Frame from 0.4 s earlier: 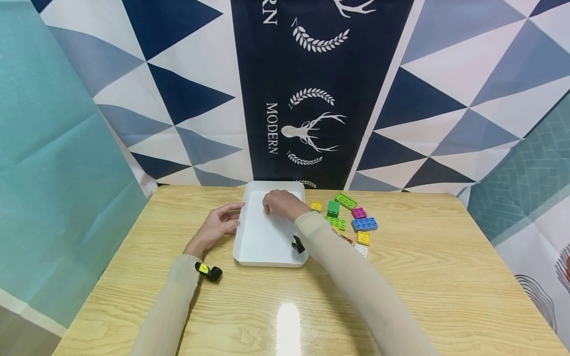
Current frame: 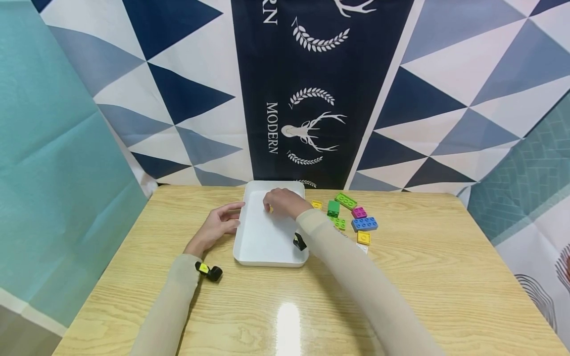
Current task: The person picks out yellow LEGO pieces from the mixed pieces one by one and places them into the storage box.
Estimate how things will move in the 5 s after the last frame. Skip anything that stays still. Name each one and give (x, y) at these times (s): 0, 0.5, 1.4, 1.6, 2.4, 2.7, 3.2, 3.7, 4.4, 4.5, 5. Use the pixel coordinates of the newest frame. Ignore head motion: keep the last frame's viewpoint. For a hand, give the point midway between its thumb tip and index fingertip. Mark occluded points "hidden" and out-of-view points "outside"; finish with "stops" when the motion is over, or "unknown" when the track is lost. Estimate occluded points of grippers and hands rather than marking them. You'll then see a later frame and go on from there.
right hand: (280, 213) (282, 210) (282, 204) (286, 203) (306, 199) (310, 201) (317, 200) (319, 200) (320, 207) stops

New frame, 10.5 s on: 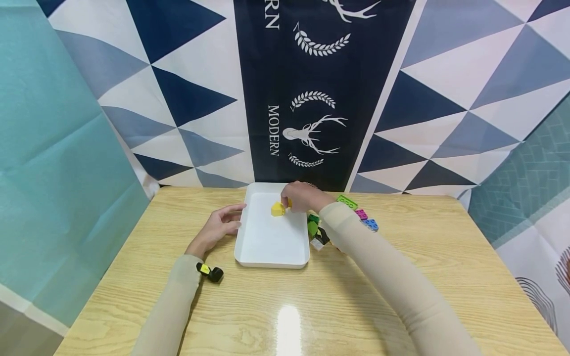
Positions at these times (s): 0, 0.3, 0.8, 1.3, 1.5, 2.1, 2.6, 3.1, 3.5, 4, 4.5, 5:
yellow square LEGO brick: (289, 203) (289, 205) (287, 211) (287, 214) (287, 213) (287, 214) (286, 214) (289, 215) stops
right hand: (299, 210) (299, 213) (298, 216) (298, 219) (298, 218) (298, 219) (297, 220) (293, 221) (293, 219) (292, 213) (296, 213) (298, 213)

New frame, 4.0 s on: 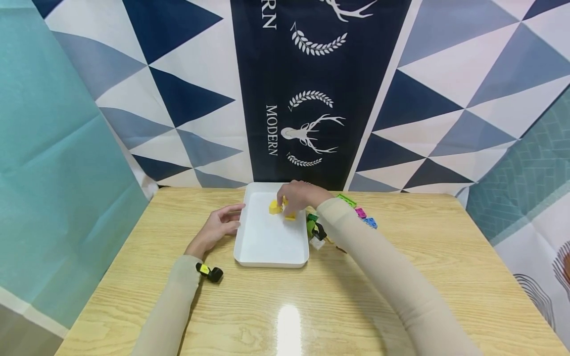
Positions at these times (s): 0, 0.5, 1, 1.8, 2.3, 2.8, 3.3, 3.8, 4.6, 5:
right hand: (291, 212) (295, 213) (297, 213) (302, 219) (313, 221) (326, 225) (340, 225) (337, 229) (333, 240) (335, 241)

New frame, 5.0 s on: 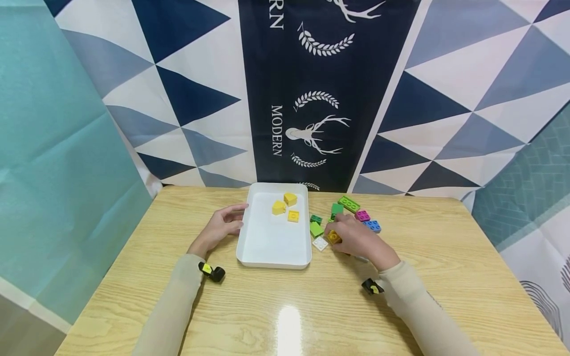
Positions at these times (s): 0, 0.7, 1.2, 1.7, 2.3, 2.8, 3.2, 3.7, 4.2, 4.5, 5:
yellow square LEGO brick: (334, 237) (334, 239) (334, 239) (335, 239) (336, 232) (336, 227) (336, 224) (336, 224) (336, 218) (337, 214) (334, 212)
right hand: (338, 243) (338, 245) (337, 246) (338, 245) (339, 238) (338, 230) (339, 226) (339, 227) (339, 222) (339, 218) (337, 216)

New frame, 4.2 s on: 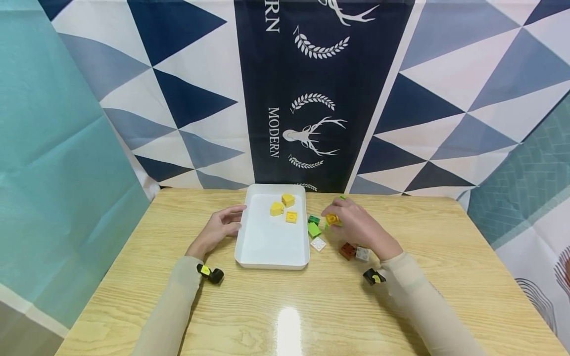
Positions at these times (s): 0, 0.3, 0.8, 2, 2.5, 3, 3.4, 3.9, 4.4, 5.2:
yellow square LEGO brick: (333, 219) (334, 215) (332, 213) (315, 212) (303, 212) (292, 214) (282, 215) (272, 216) stops
right hand: (336, 222) (336, 218) (334, 217) (318, 217) (306, 218) (295, 219) (286, 220) (278, 222) stops

